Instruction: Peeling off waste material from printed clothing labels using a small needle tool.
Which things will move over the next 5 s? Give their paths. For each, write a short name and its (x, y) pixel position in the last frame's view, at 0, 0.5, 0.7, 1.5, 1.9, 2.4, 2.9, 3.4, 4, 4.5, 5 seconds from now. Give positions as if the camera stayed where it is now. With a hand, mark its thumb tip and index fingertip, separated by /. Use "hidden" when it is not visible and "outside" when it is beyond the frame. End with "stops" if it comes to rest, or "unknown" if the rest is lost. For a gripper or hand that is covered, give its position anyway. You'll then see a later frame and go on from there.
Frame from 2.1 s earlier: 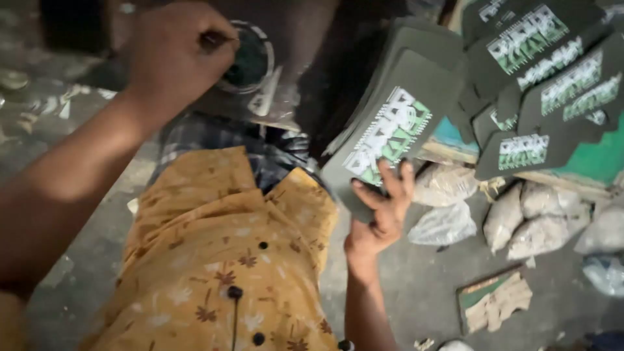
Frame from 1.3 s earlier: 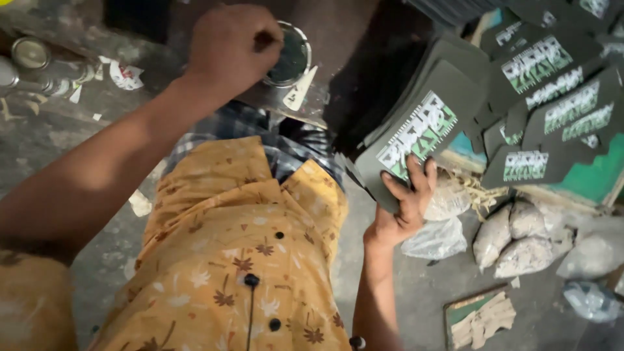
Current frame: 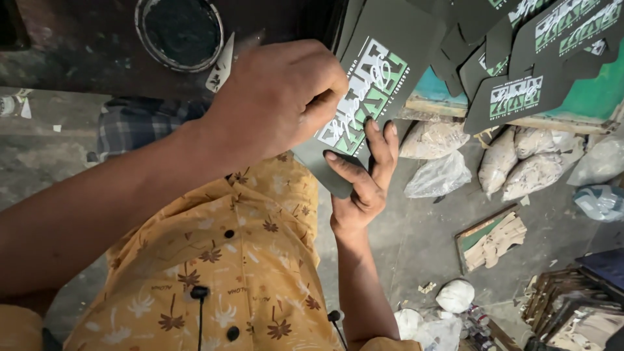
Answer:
dark green printed clothing label: (366, 93) (365, 93) (364, 93) (363, 92) (363, 92) (364, 92) (363, 92) (362, 92) (374, 95) stops
left hand: (337, 97)/(325, 95) (328, 97)/(319, 99) (336, 91)/(325, 91) (328, 96)/(318, 97) (328, 89)/(320, 92) (329, 93)/(320, 92) (326, 92)/(319, 93) (331, 97)/(315, 97) (130, 28)/(130, 26) (161, 43)/(156, 37) (180, 41)/(169, 36)

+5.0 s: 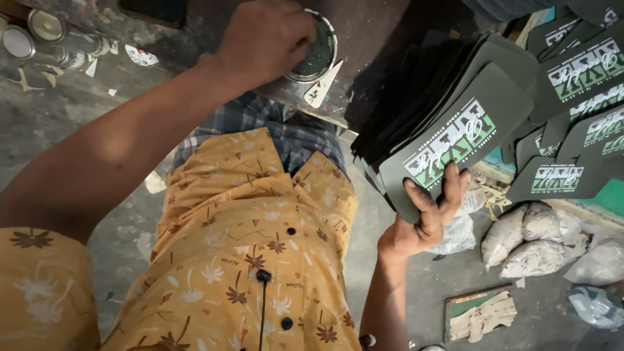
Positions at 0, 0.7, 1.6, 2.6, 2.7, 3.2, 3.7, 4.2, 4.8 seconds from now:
small thin needle: hidden hidden (414, 137) (366, 76) (323, 76) (301, 89) (302, 87) (302, 85) (297, 71)
dark green printed clothing label: (453, 142) (452, 140) (447, 133) (442, 136) (444, 136) (452, 126) stops
left hand: (303, 47)/(299, 41) (303, 45)/(300, 41) (413, 137)/(412, 133) (352, 78)/(351, 76) (314, 70)/(310, 68) (296, 86)/(292, 79) (294, 84)/(287, 80) (294, 84)/(283, 79) (282, 77)/(287, 66)
right hand: (399, 189)/(403, 189) (401, 191)/(404, 185) (396, 199)/(397, 172) (392, 202)/(393, 176) (388, 191)/(396, 179) (310, 170)/(324, 136) (310, 147)/(317, 99) (309, 145)/(318, 94) (304, 149)/(314, 92)

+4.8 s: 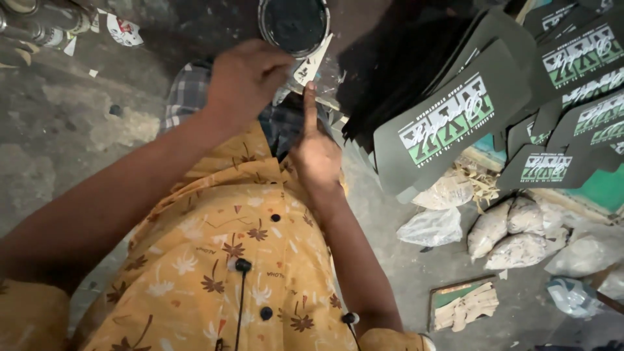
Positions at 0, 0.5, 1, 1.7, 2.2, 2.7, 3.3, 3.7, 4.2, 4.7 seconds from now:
small thin needle: (298, 63) (304, 69) (306, 73) (316, 87) (403, 147) (456, 173) (467, 176) hidden hidden hidden
dark green printed clothing label: (451, 117) (451, 117) (451, 117) (451, 117) (451, 117) (461, 140) (470, 145) (473, 146) (477, 148) (482, 150)
left hand: (282, 69)/(288, 58) (296, 70)/(296, 63) (298, 72)/(298, 69) (307, 80)/(308, 74) (392, 142)/(389, 139) (445, 171)/(445, 170) (456, 174)/(460, 173) stops
right hand: (302, 145)/(315, 86) (303, 134)/(314, 85) (305, 132)/(315, 86) (306, 136)/(321, 94) (388, 227)/(411, 213) (414, 222)/(419, 208) (403, 220)/(412, 208) stops

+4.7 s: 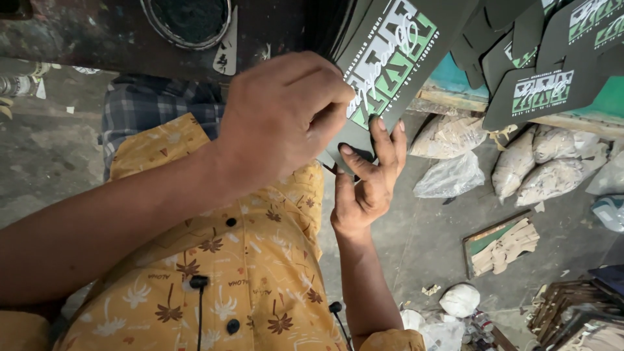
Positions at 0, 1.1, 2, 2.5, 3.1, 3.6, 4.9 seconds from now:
small thin needle: hidden hidden hidden (350, 85) (299, 78) (326, 92) (391, 69)
dark green printed clothing label: (394, 62) (393, 63) (393, 64) (397, 69) outside outside outside
dark green printed clothing label: hidden hidden hidden hidden (380, 56) (381, 52) (382, 98)
left hand: (346, 99)/(341, 98) (339, 87)/(333, 90) (341, 87)/(332, 90) (341, 80)/(338, 78) (283, 80)/(280, 70) (311, 92)/(305, 86) (374, 68)/(375, 64)
right hand: (343, 168)/(341, 152) (341, 171)/(341, 152) (341, 172)/(340, 153) (367, 183)/(369, 163) (609, 63)/outside (338, 161)/(376, 123) (325, 188)/(346, 171)

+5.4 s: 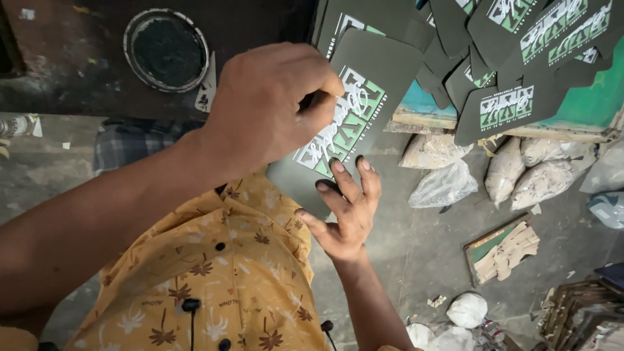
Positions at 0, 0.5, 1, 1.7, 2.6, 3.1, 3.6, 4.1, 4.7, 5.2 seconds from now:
small thin needle: (344, 97) (355, 95) hidden hidden (322, 114) (324, 116) hidden hidden hidden (233, 79)
dark green printed clothing label: (344, 122) (346, 122) (348, 124) (349, 125) (343, 115) (344, 115) (341, 115) (336, 117) (329, 113) (338, 109)
left hand: (326, 97)/(325, 96) (340, 95)/(336, 93) (370, 96)/(361, 94) (370, 98)/(361, 96) (310, 114)/(309, 111) (310, 113)/(306, 114) (302, 120)/(298, 116) (130, 47)/(126, 41) (167, 61)/(157, 55) (214, 79)/(210, 67)
right hand: (297, 211)/(323, 188) (296, 212)/(321, 189) (297, 213)/(322, 191) (296, 213)/(321, 191) (300, 205)/(321, 179) (302, 202)/(322, 179) (302, 202)/(322, 179) (318, 202)/(330, 180) (328, 191)/(320, 171) (343, 193)/(332, 170)

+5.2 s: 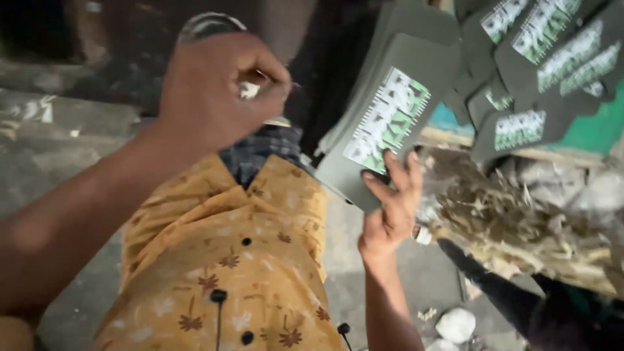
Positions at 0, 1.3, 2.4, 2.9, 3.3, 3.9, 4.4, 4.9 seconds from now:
small thin needle: (294, 85) hidden hidden hidden (373, 123) hidden hidden hidden
left hand: (278, 83)/(276, 73) (365, 121)/(354, 122) (360, 121)/(355, 122) (362, 113)/(359, 115) (364, 125)/(357, 124) (353, 138)/(351, 136) (354, 139)/(348, 139) (351, 142)/(347, 142)
right hand: (376, 198)/(367, 176) (365, 190)/(360, 180) (366, 189)/(360, 178) (365, 188)/(359, 179) (368, 194)/(360, 176) (357, 198)/(354, 168) stops

